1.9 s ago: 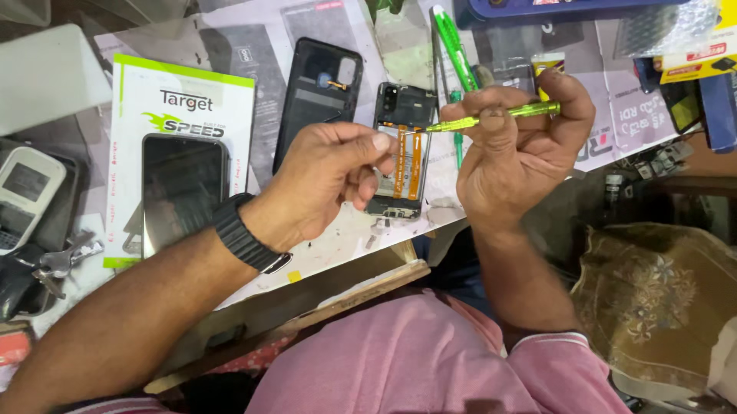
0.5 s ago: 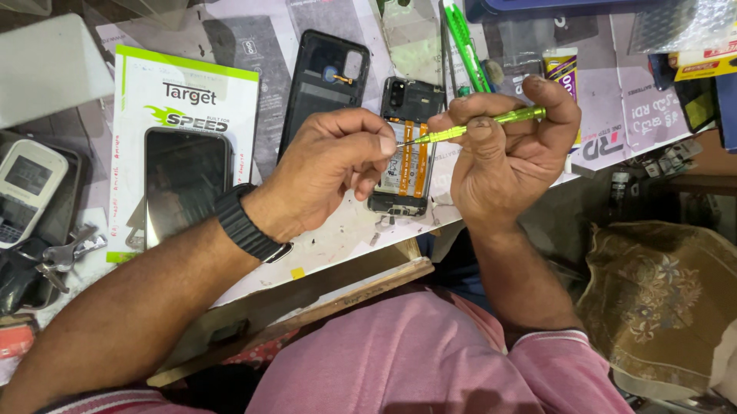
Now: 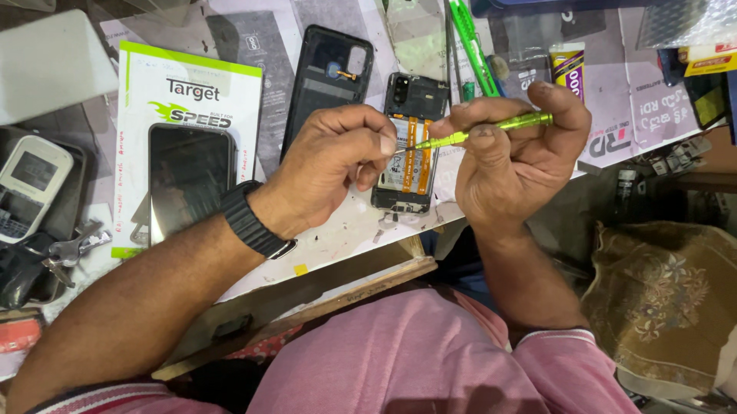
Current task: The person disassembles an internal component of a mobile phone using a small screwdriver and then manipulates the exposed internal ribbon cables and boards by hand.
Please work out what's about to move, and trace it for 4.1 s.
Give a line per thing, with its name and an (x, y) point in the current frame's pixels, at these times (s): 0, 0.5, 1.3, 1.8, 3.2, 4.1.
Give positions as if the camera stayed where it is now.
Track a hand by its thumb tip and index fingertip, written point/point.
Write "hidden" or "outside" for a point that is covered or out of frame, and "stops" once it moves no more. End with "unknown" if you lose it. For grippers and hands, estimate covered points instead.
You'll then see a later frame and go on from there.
yellow-green precision screwdriver: (478, 133) (500, 142) (509, 146) (507, 148) (518, 115) (504, 118)
left hand: (388, 142)/(391, 147) (393, 160)/(396, 158) (397, 168)/(399, 159) (398, 170)/(401, 161) (426, 236)/(430, 159) (424, 236)/(424, 163)
right hand: (481, 132)/(533, 94) (510, 140)/(573, 103) (514, 147)/(581, 111) (512, 149)/(578, 112) (510, 110)/(562, 82) (490, 110)/(537, 73)

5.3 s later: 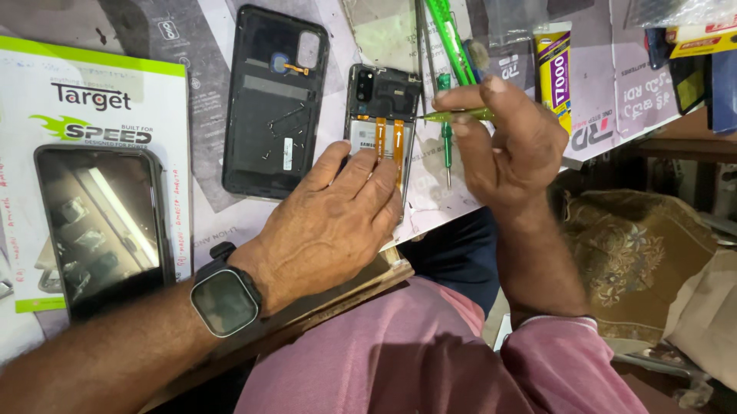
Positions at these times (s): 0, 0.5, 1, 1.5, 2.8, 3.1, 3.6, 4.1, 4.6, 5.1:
yellow-green precision screwdriver: (463, 115) (456, 111) (458, 108) (460, 113) (459, 116) (460, 108) (471, 101) (458, 101) (457, 104) (438, 108)
left hand: (380, 220)/(395, 184) (371, 226)/(381, 179) (372, 226)/(383, 176) (372, 227)/(383, 178) (366, 223)/(382, 177) (365, 224)/(380, 175) (370, 226)/(376, 183) (370, 228)/(375, 186) (372, 226)/(374, 184) (366, 226)/(369, 183)
right hand: (455, 104)/(491, 69) (458, 99)/(481, 70) (467, 102)/(471, 68) (455, 112)/(474, 89) (424, 84)/(443, 42) (442, 87)/(457, 45) (434, 57)/outside (436, 71)/(457, 19) (428, 76)/(450, 27) (401, 64)/(417, 5)

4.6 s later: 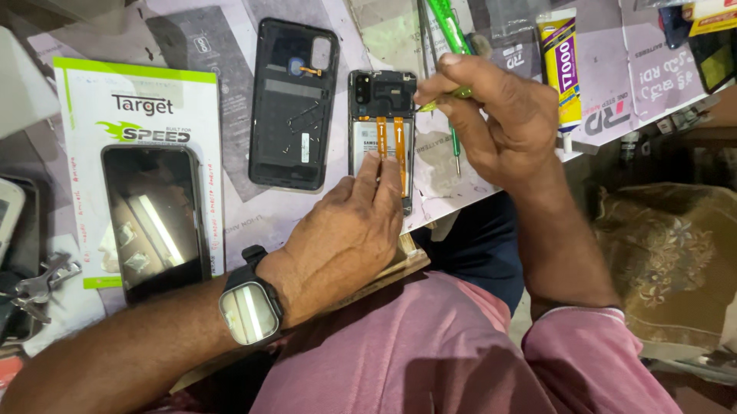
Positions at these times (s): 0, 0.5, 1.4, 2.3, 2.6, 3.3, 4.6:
yellow-green precision screwdriver: (444, 100) (427, 105) (304, 114) (497, 98) (454, 97) (341, 119) (385, 80)
left hand: (380, 222)/(382, 182) (375, 222)/(376, 182) (371, 232)/(369, 196) (374, 161)/(369, 139) (377, 200)/(376, 196) (426, 316)/(393, 274) (277, 138)/(269, 123)
right hand: (420, 77)/(430, 32) (395, 68)/(399, 16) (284, 100)/(266, 42) (492, 90)/(563, 19) (441, 90)/(496, 33) (334, 114)/(346, 58) (373, 79)/(408, 16)

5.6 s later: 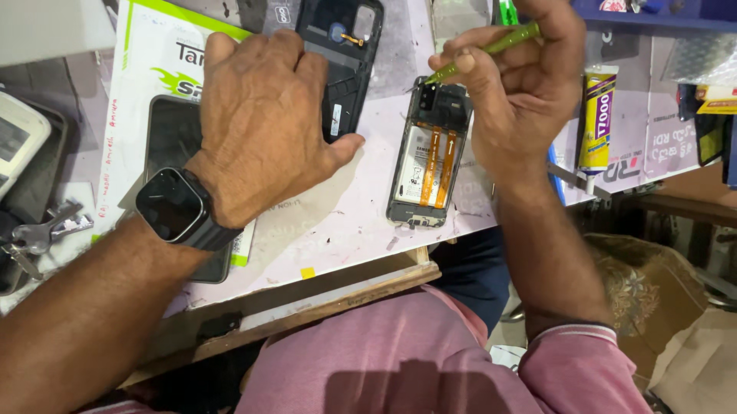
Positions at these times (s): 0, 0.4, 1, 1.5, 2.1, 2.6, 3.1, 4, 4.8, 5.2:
yellow-green precision screwdriver: (477, 58) (475, 61) (464, 80) (481, 94) (481, 109) (476, 117) (519, 105) (475, 105) (457, 99) (452, 105)
left hand: (357, 141)/(312, 70) (355, 136)/(321, 71) (378, 142)/(370, 124) (377, 138)/(369, 132) (379, 144)/(367, 140) (379, 139)/(367, 135) (389, 209)/(409, 150) (372, 217)/(397, 165) stops
right hand: (468, 48)/(519, 4) (470, 45)/outside (466, 66)/(525, 4) (482, 85)/(554, 31) (478, 97)/(560, 48) (469, 106)/(550, 72) (512, 100)/(592, 70) (460, 109)/(507, 73) (444, 104)/(490, 58) (445, 101)/(472, 61)

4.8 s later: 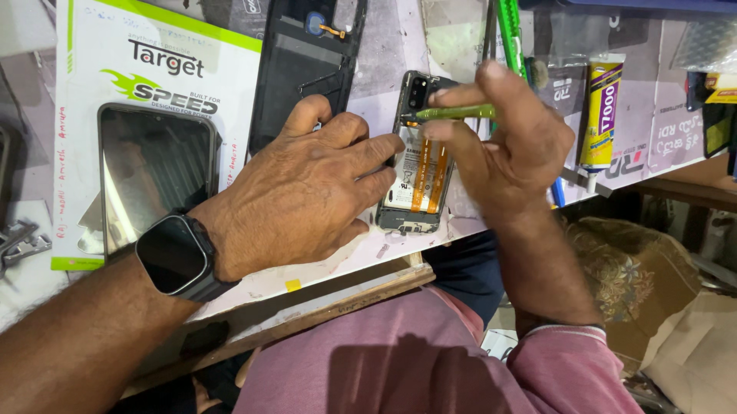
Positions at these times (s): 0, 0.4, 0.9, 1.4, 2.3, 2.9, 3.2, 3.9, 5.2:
yellow-green precision screwdriver: (451, 113) (446, 121) (448, 117) (452, 115) (449, 128) (451, 114) (438, 114) (453, 106) (461, 76)
left hand: (361, 232)/(383, 179) (361, 235)/(383, 182) (362, 236)/(385, 182) (362, 235)/(389, 179) (361, 237)/(390, 185) (358, 232)/(389, 177) (359, 229)/(391, 174) (361, 229)/(392, 174) (367, 157)/(371, 145)
right hand: (438, 114)/(489, 71) (438, 112)/(469, 75) (431, 120)/(469, 78) (446, 109)/(472, 73) (446, 114)/(471, 87) (451, 103)/(477, 67) (448, 111)/(469, 75) (454, 97)/(473, 57) (456, 63)/(493, 23)

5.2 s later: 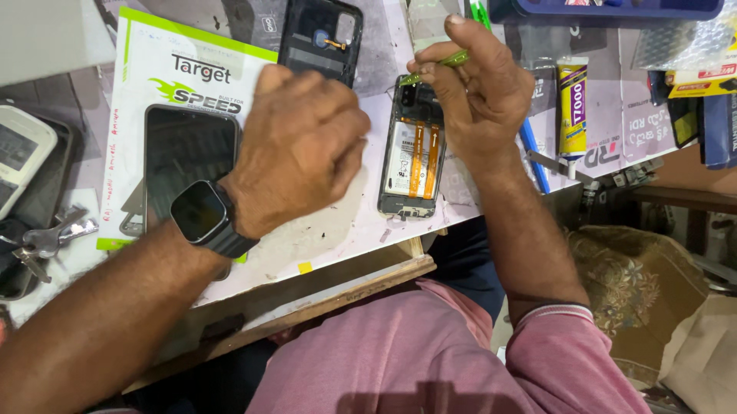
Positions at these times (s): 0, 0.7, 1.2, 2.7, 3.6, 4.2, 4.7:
yellow-green precision screwdriver: (435, 69) (439, 122) (442, 124) (450, 123) (499, 75) (489, 70) (486, 72)
left hand: (361, 142)/(364, 130) (366, 157)/(360, 128) (365, 148)/(360, 146) (370, 148)/(359, 145) (366, 211)/(388, 178) stops
right hand: (431, 61)/(454, 22) (441, 117)/(482, 73) (442, 119)/(488, 74) (454, 113)/(504, 73) (490, 71)/(537, 35) (477, 71)/(520, 34) (474, 70)/(515, 32)

